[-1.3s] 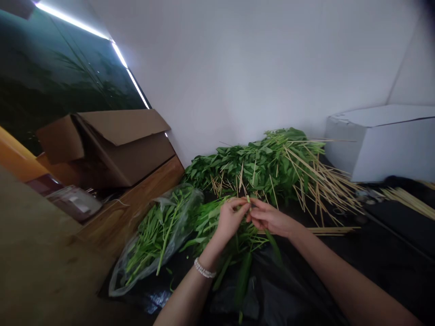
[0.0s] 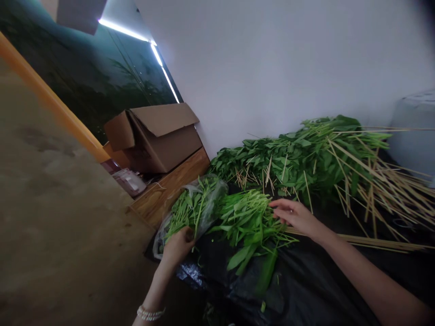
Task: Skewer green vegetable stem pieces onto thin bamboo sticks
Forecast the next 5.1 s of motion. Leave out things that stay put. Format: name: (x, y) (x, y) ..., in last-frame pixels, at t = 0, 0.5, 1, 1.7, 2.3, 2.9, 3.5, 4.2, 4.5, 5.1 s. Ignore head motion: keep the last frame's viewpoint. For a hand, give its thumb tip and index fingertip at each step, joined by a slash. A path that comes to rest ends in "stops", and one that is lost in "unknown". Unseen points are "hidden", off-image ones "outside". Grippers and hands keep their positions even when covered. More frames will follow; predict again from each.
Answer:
long leafy green stalk: (200, 212) (213, 192) (274, 194) (296, 192) (274, 195) (268, 211) (269, 214) (264, 223) (268, 223) (270, 224)
left hand: (194, 241)/(193, 236) (205, 228)/(200, 222) (264, 242)/(258, 236) (210, 235)/(209, 237) (208, 235)/(209, 228) (241, 225)/(246, 224) (243, 225)/(247, 223) (202, 205)/(204, 204) (220, 204)/(223, 202) (258, 235)/(260, 240)
right hand: (272, 211)/(268, 207) (273, 209)/(268, 194) (275, 213)/(263, 204) (294, 194)/(288, 190) (290, 196)/(288, 193) (280, 205)/(276, 203) (277, 214)/(273, 212) (276, 218)/(272, 215) (274, 217)/(271, 216) (272, 217)/(267, 213)

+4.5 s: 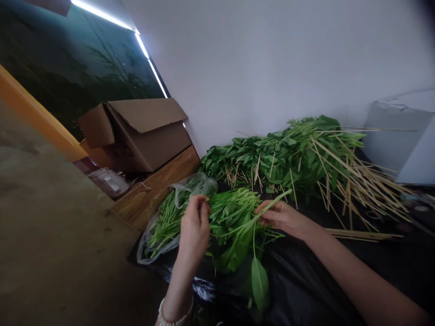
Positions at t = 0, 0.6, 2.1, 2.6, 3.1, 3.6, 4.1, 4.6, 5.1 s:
long leafy green stalk: (254, 222) (254, 223) (249, 236) (242, 234) (245, 238) (238, 215) (252, 211) (260, 217) (252, 205)
left hand: (207, 204)/(210, 202) (245, 234)/(248, 238) (254, 230)/(256, 236) unknown
right hand: (261, 215)/(258, 214) (259, 215)/(254, 212) (261, 220)/(256, 217) (258, 210)/(257, 213) (258, 209)/(259, 213) (258, 207)/(258, 210) (269, 198)/(268, 203) (271, 198)/(271, 201) (267, 199)/(267, 204)

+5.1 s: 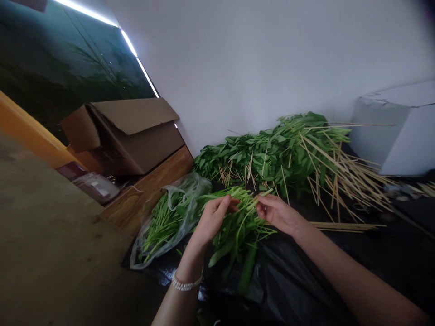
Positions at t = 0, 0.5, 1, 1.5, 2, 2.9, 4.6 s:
long leafy green stalk: (243, 205) (238, 218) (235, 230) (236, 231) (231, 232) (237, 229) hidden
left hand: (231, 197)/(241, 206) (234, 229)/(234, 233) (231, 245)/(232, 248) (217, 236)/(234, 250) (221, 219)/(230, 219) (233, 230)/(235, 240) (283, 252)/(285, 270)
right hand: (258, 198)/(258, 202) (260, 197)/(257, 199) (257, 200)/(255, 201) (260, 197)/(258, 199) (247, 218)/(248, 217) (245, 229)/(239, 236) unknown

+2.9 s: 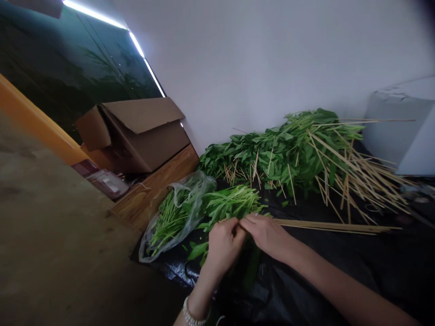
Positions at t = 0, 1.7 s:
left hand: (237, 228)/(240, 237) (289, 251)/(291, 268)

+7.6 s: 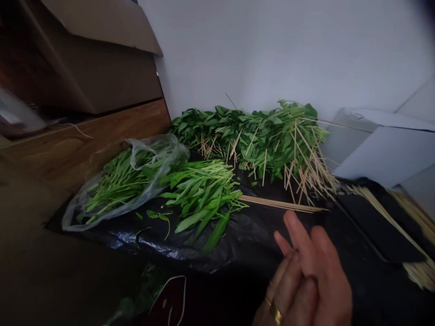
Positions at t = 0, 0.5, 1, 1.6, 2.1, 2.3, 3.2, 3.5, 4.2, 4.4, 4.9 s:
small bunch of bamboo sticks: (280, 205) (280, 205) (280, 205) (274, 202) (288, 206) (313, 217) (285, 222) (287, 222) (278, 215) stops
single thin bamboo stick: hidden hidden hidden hidden hidden hidden hidden (305, 226) (286, 176) (282, 181) (273, 188)
short green stem with leaves: hidden hidden hidden hidden hidden hidden hidden (208, 168) (226, 163) (224, 163) (218, 170)

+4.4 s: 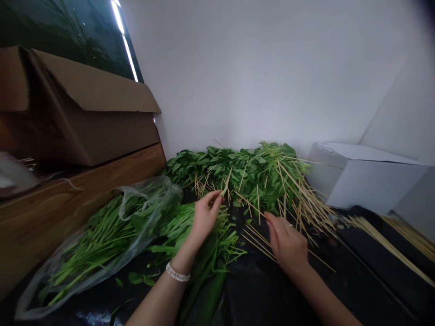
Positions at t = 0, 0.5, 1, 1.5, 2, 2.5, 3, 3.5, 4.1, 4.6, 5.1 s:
single thin bamboo stick: (279, 225) (270, 234) (269, 235) (269, 235) (269, 235) (269, 235) (269, 236) (267, 238) (263, 238) (294, 209) (295, 211)
short green stem with leaves: (217, 208) (212, 216) (212, 218) (212, 218) (213, 218) (213, 218) (214, 219) (215, 221) (228, 231) (264, 215) (269, 242)
left hand: (223, 198)/(224, 195) (219, 199)/(221, 198) (221, 201)/(222, 200) (221, 202)/(223, 201) (222, 201)/(224, 201) (222, 202)/(223, 201) (223, 202)/(224, 203) (225, 204)/(227, 208) (239, 218)/(242, 221) (228, 208)/(233, 202) (205, 201)/(207, 200)
right hand: (270, 225)/(264, 214) (264, 234)/(254, 221) (263, 233)/(253, 220) (264, 232)/(254, 220) (264, 232)/(254, 220) (264, 232)/(254, 220) (262, 234)/(252, 221) (260, 237)/(250, 223) (255, 233)/(246, 222) (297, 215)/(293, 207) (298, 217)/(294, 208)

